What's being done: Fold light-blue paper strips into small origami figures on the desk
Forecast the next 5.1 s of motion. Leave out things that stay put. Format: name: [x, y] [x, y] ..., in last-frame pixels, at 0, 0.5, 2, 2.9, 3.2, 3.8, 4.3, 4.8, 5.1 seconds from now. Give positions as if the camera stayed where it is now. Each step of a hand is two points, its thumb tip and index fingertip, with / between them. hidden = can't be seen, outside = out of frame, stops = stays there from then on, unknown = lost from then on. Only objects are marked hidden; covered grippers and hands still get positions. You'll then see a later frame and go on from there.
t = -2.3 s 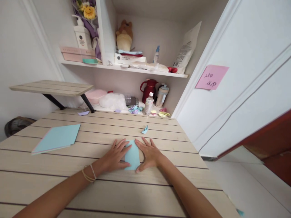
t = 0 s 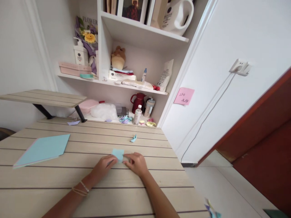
light-blue folded origami paper: [118, 155] [120, 157] [123, 137] [124, 140] [122, 138] [123, 139] [123, 140] [123, 137] [125, 137]
left hand: [118, 162]/[120, 164] [116, 163]/[119, 163] [117, 144]/[116, 140] [118, 147]/[119, 143] [119, 146]/[119, 146] [119, 147]/[120, 148] [119, 147]/[119, 148] [120, 146]/[121, 146] [121, 147]/[120, 145]
right hand: [125, 163]/[124, 155] [116, 169]/[114, 164] [123, 143]/[126, 141] [123, 144]/[125, 145] [124, 143]/[131, 136] [123, 144]/[129, 138] [122, 144]/[128, 139] [121, 142]/[125, 139] [124, 141]/[125, 141]

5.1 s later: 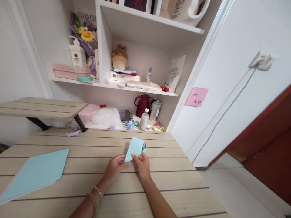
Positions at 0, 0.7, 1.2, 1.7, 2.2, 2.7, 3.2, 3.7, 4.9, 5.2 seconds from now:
light-blue folded origami paper: [135, 149] [134, 149] [131, 145] [127, 149] [131, 146] [130, 146] [124, 153] [126, 153] stops
left hand: [131, 164]/[130, 159] [125, 156]/[122, 150] [123, 153]/[122, 153] [128, 159]/[127, 157] [127, 156]/[125, 159] [120, 149]/[117, 145] [121, 153]/[124, 150] [123, 156]/[126, 151] [126, 156]/[126, 152] [126, 156]/[123, 149]
right hand: [133, 155]/[134, 154] [132, 155]/[134, 151] [135, 154]/[139, 148] [131, 156]/[134, 150] [136, 152]/[137, 150] [134, 154]/[134, 151] [130, 159]/[130, 159] [129, 160]/[131, 159] [132, 157]/[133, 153] [132, 157]/[134, 149]

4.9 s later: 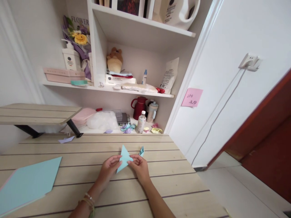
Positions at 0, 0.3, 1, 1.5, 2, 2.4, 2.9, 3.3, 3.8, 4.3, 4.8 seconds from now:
left hand: [123, 162]/[123, 158] [123, 162]/[120, 154] [122, 163]/[122, 159] [122, 162]/[121, 156] [123, 177]/[123, 156] [125, 166]/[124, 166] [124, 166]/[122, 167] [124, 165]/[122, 168] [125, 165]/[124, 166] [122, 161]/[122, 162] [124, 162]/[123, 163]
right hand: [129, 163]/[131, 158] [129, 162]/[132, 154] [127, 165]/[127, 165] [126, 168]/[127, 167] [128, 164]/[128, 165] [127, 166]/[130, 168] [127, 166]/[131, 168] [126, 166]/[129, 167] [126, 166]/[131, 168] [131, 160]/[128, 159] [126, 165]/[126, 162]

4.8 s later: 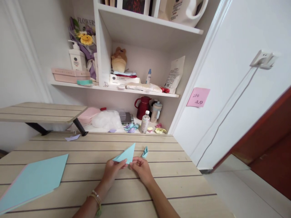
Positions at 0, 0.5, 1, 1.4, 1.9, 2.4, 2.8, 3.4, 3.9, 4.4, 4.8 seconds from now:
light-blue folded origami paper: [127, 155] [128, 156] [130, 156] [130, 156] [132, 155] [131, 155] [133, 155] [128, 161] [131, 163] stops
left hand: [127, 162]/[127, 162] [127, 161]/[126, 162] [125, 159]/[123, 159] [123, 157]/[121, 158] [123, 158]/[122, 155] [121, 157]/[120, 158] [125, 160]/[128, 158] [130, 166]/[130, 158] [131, 168]/[129, 158] [131, 168]/[130, 159] [129, 163]/[129, 158]
right hand: [130, 165]/[130, 162] [129, 164]/[132, 168] [130, 162]/[135, 167] [131, 163]/[135, 168] [132, 161]/[137, 167] [131, 162]/[135, 167] [135, 160]/[134, 159] [130, 163]/[130, 154] [131, 163]/[131, 153] [131, 163]/[129, 156] [133, 161]/[128, 157]

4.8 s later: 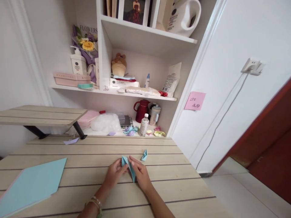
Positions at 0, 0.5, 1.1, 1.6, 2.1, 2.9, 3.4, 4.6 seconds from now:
light-blue folded origami paper: [129, 166] [128, 164] [122, 162] [130, 166] [131, 171] [131, 163] [129, 161] [131, 163]
left hand: [129, 165]/[128, 161] [128, 165]/[129, 161] [123, 164]/[124, 156] [127, 171]/[129, 159] [127, 162]/[128, 160] [125, 161]/[125, 157] [125, 160]/[124, 157] [130, 167]/[128, 163]
right hand: [133, 164]/[128, 160] [130, 167]/[130, 157] [127, 175]/[124, 160] [133, 169]/[134, 158] [136, 172]/[129, 165] [134, 164]/[135, 159] [136, 161]/[134, 157] [137, 161]/[138, 153]

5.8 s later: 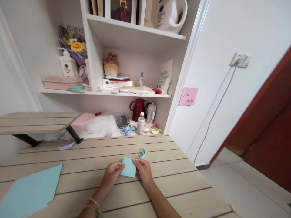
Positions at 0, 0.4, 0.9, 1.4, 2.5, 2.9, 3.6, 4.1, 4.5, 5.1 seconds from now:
light-blue folded origami paper: [129, 168] [127, 173] [127, 168] [128, 164] [127, 159] [124, 160] [127, 166] [128, 167] [128, 169] [131, 169]
left hand: [127, 166]/[126, 167] [125, 163]/[124, 167] [124, 163]/[124, 168] [126, 163]/[125, 167] [126, 164]/[122, 157] [122, 162]/[121, 156] [126, 175]/[127, 161] [126, 170]/[127, 162] [127, 168]/[127, 165] [127, 169]/[123, 164]
right hand: [134, 160]/[133, 165] [131, 164]/[132, 170] [133, 163]/[134, 169] [135, 160]/[135, 165] [135, 160]/[136, 158] [129, 170]/[132, 158] [134, 172]/[131, 160] [134, 173]/[131, 164] [134, 166]/[134, 166] [133, 167]/[135, 159]

